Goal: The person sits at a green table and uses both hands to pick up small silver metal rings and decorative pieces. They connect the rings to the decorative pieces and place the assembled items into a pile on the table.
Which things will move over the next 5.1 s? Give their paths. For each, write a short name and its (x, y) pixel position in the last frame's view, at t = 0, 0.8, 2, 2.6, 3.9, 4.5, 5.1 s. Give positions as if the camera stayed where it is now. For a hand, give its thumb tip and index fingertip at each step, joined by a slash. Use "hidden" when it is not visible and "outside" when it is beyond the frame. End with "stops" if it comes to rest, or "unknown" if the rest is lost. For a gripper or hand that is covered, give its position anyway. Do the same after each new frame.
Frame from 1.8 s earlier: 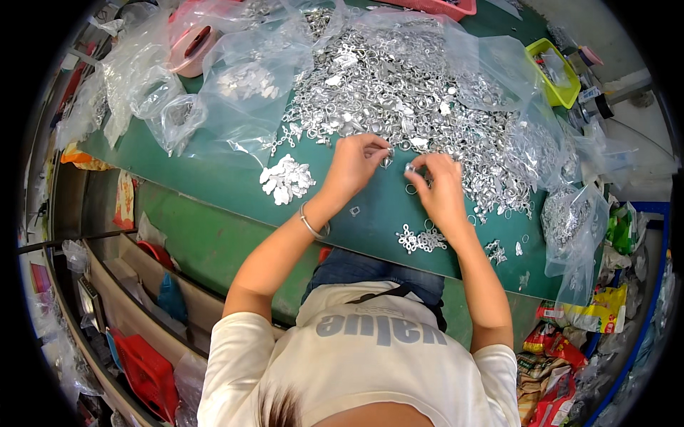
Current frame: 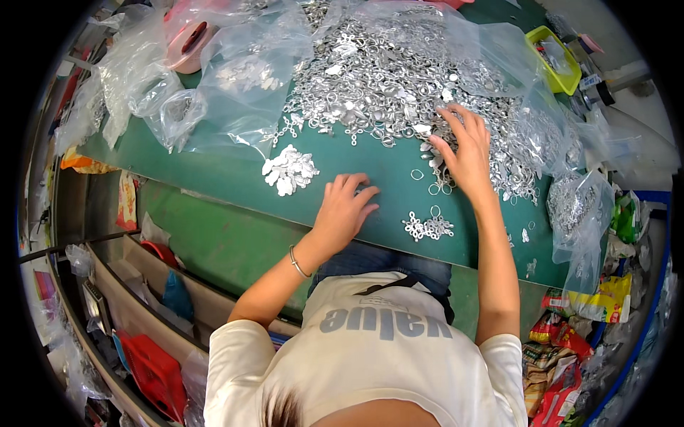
left hand: (369, 208)/(373, 195) (426, 121)/(427, 109) (428, 185)/(433, 171) (447, 143)/(453, 137) (428, 204)/(433, 201) (442, 197)/(452, 190) (433, 225)/(451, 219)
right hand: (434, 138)/(442, 113) (468, 132)/(475, 125) (455, 153)/(464, 142) (506, 140)/(508, 138) (479, 142)/(486, 141) (477, 182)/(484, 174) (492, 146)/(495, 143)

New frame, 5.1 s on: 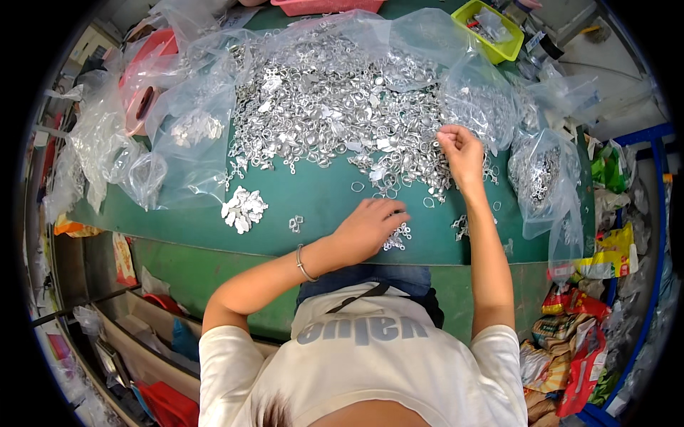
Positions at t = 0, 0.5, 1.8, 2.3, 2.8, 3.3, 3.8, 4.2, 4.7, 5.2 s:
silver looped connector piece: hidden hidden hidden hidden (276, 107) (272, 99) (271, 109) (272, 117) (360, 201) hidden
left hand: (389, 230)/(405, 219) (381, 188)/(387, 167) (315, 112)/(321, 105) (314, 125)/(313, 112) (276, 108)/(280, 105) (272, 103)/(272, 103) (275, 110)/(275, 104) (276, 118)/(276, 111) (362, 206)/(362, 199) (365, 199)/(368, 183)
right hand: (435, 136)/(439, 131) (396, 208)/(397, 199) (404, 114)/(410, 109) (380, 117)/(382, 105) (355, 109)/(354, 102) (332, 88)/(330, 83) (321, 87)/(320, 80) (318, 96)/(311, 87) (383, 209)/(373, 196) (397, 217)/(384, 197)

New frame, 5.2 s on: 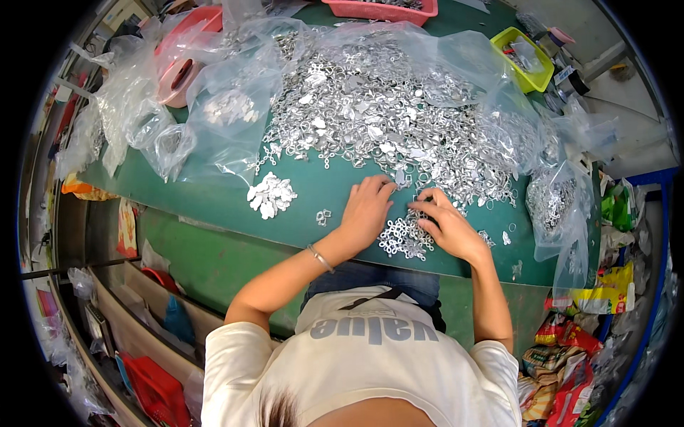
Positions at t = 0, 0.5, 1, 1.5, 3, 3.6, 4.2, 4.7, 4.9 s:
left hand: (391, 204)/(396, 189) (403, 182)/(403, 169) (409, 144)/(407, 130) (378, 155)/(373, 127) (357, 205)/(357, 191) (346, 166)/(345, 161) (354, 209)/(352, 189) (346, 208)/(346, 198) (333, 168)/(329, 157)
right hand: (420, 226)/(410, 205) (416, 190)/(426, 171) (425, 141)/(438, 127) (434, 155)/(430, 137) (386, 156)/(389, 145) (395, 159)/(399, 150) (352, 155)/(353, 137) (393, 122)/(394, 108) (347, 142)/(342, 124)

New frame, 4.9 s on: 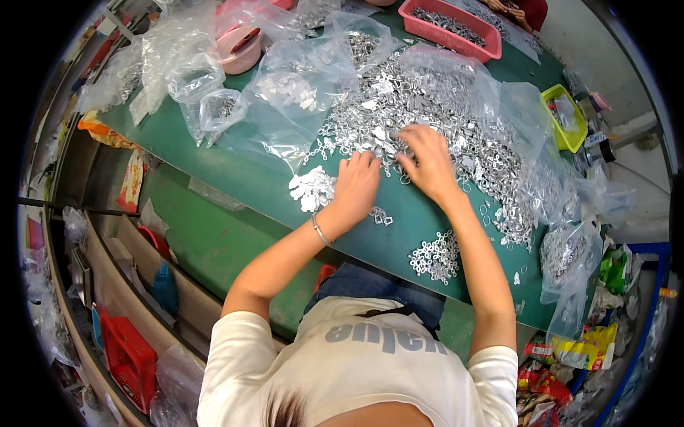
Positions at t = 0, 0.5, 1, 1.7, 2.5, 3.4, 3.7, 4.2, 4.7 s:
small silver decorative piece: hidden hidden hidden hidden hidden hidden (444, 167) (452, 178) (453, 152)
left hand: (379, 178)/(379, 167) (384, 166)/(383, 161) (396, 164)/(395, 161) (430, 235)/(438, 231) (436, 145)/(443, 133) (424, 191)/(425, 182) (434, 166)/(438, 155) (446, 182)/(447, 176) (426, 153)/(425, 146)
right hand: (400, 157)/(401, 139) (472, 155)/(476, 145) (471, 162)/(473, 152) (451, 263)/(466, 227) (458, 152)/(460, 141) (444, 238)/(448, 234) (445, 175)/(453, 167) (467, 174)/(458, 175) (442, 153)/(447, 147)

